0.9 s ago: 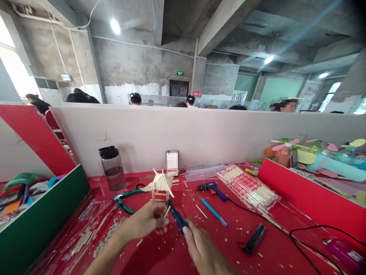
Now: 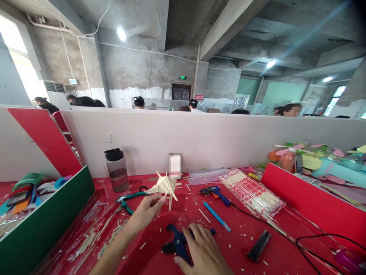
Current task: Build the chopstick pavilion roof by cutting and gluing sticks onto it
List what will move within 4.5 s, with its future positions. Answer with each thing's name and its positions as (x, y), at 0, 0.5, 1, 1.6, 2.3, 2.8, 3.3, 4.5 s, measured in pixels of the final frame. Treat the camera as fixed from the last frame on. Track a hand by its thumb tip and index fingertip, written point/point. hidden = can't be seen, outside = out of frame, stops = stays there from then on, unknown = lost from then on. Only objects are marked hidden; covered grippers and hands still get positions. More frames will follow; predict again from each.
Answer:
left hand: (168, 197)/(166, 208) (169, 195)/(169, 205) (169, 195)/(170, 203) stops
right hand: (180, 257)/(180, 230) (173, 198)/(171, 187) (173, 199)/(171, 191) (172, 199)/(171, 193) (173, 189)/(172, 192) (171, 190)/(172, 190) (171, 190)/(172, 190) (173, 185)/(172, 190)

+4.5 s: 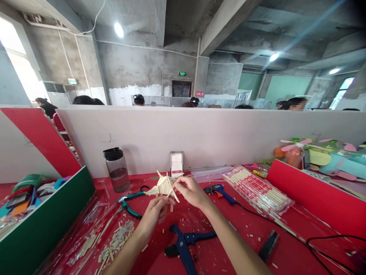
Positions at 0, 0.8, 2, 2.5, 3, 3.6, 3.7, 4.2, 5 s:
light blue pen: hidden hidden (215, 209) (206, 198) (202, 201) (202, 196) (205, 191) (184, 181) (178, 188)
right hand: (175, 184)/(174, 190) (205, 213)/(206, 213) (220, 216)/(218, 212) (207, 200)/(203, 199) (201, 204)/(198, 201) (203, 199)/(201, 204) (204, 195)/(202, 201) (180, 183)/(176, 181) (173, 192)/(171, 190)

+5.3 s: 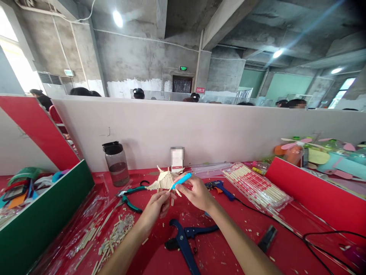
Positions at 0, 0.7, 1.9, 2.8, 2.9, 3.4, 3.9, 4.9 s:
right hand: (175, 185)/(173, 184) (174, 186)/(172, 183) (180, 178)/(177, 178) (174, 187)/(171, 185) stops

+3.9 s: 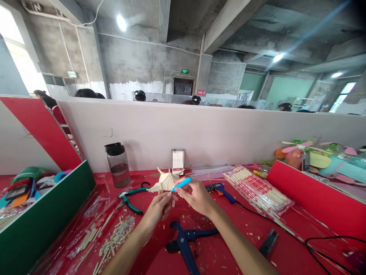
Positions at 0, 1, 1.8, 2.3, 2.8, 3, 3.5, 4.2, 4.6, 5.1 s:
short chopstick piece: (171, 192) (171, 192) (172, 191) (171, 195) (173, 217) (171, 219) (171, 220) (181, 226) (184, 228) (181, 225)
light blue pen: (183, 183) (183, 184) (199, 174) (224, 204) (232, 212) (216, 203) (206, 203) (200, 223) (201, 225) (201, 221)
translucent pen cap: (208, 218) (208, 218) (208, 218) (208, 218) (208, 218) (208, 218) (205, 216) (188, 239) (188, 242) (187, 237)
left hand: (173, 192)/(176, 200) (173, 192)/(176, 200) (173, 192)/(177, 201) (173, 198)/(175, 206) (176, 224)/(178, 232) (174, 226)/(176, 233) (175, 227)/(177, 235) (185, 235)/(185, 241) (187, 236)/(187, 246) (185, 235)/(183, 246)
right hand: (175, 188)/(173, 187) (176, 188)/(173, 187) (191, 176)/(188, 175) (217, 202)/(210, 197) (228, 212)/(220, 207) (224, 212)/(211, 208) (207, 214)/(201, 212) (192, 235)/(192, 236) (192, 236)/(193, 237) (199, 225)/(191, 222)

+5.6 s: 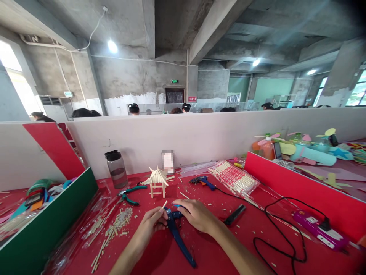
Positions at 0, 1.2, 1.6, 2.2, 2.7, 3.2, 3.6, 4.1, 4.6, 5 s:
short chopstick piece: (164, 205) (169, 208) (171, 212) (173, 213) (171, 210) (168, 206) (168, 206) (168, 206) (171, 209) (172, 209)
light blue pen: (178, 205) (178, 213) (178, 216) (179, 214) (181, 211) (193, 192) (199, 194) (195, 195) (200, 197) (200, 197)
translucent pen cap: (169, 211) (171, 215) (173, 218) (174, 215) (176, 213) (191, 191) (190, 192) stops
left hand: (166, 207)/(166, 219) (170, 212)/(170, 224) (173, 215)/(171, 228) (173, 217)/(173, 230) (171, 214)/(172, 226) (169, 209)/(170, 221) (169, 208)/(170, 221) (171, 208)/(171, 220) (173, 210)/(174, 222) (175, 214)/(175, 216)
right hand: (179, 207)/(172, 205) (180, 214)/(173, 215) (179, 219)/(172, 220) (175, 221)/(174, 227) (180, 212)/(180, 216) (193, 193)/(192, 197) (195, 190)/(199, 200) (194, 195)/(191, 191) (172, 205)/(172, 204) (173, 206)/(174, 207)

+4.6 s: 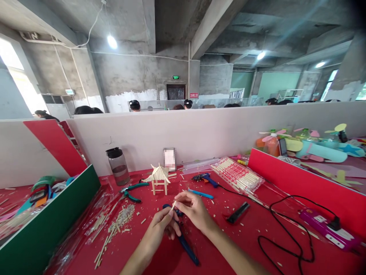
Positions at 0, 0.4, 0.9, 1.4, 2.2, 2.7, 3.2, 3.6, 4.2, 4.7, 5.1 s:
dark blue pipe cutter: (180, 233) (180, 233) (180, 233) (172, 220) (179, 218) (175, 220) (176, 221) (175, 220) (174, 218) (175, 218) (172, 216)
short chopstick piece: (173, 206) (174, 207) (172, 211) (160, 206) (155, 209) (159, 213) (160, 214) (161, 213) (159, 213) (160, 212) (159, 210)
left hand: (175, 208)/(176, 220) (177, 212)/(177, 214) (175, 217)/(176, 207) (163, 213)/(163, 203) (158, 215)/(160, 205) (162, 219)/(164, 209) (162, 220)/(165, 210) (162, 219)/(165, 209) (163, 219)/(164, 209) (163, 219)/(165, 210) (161, 216)/(164, 208)
right hand: (174, 202)/(174, 201) (175, 203)/(176, 204) (172, 207)/(179, 205) (176, 243)/(177, 208) (191, 222)/(184, 206) (187, 225)/(181, 212) (186, 226)/(180, 213) (185, 227)/(180, 213) (183, 225)/(178, 214) (186, 222)/(179, 212) (181, 219)/(176, 218)

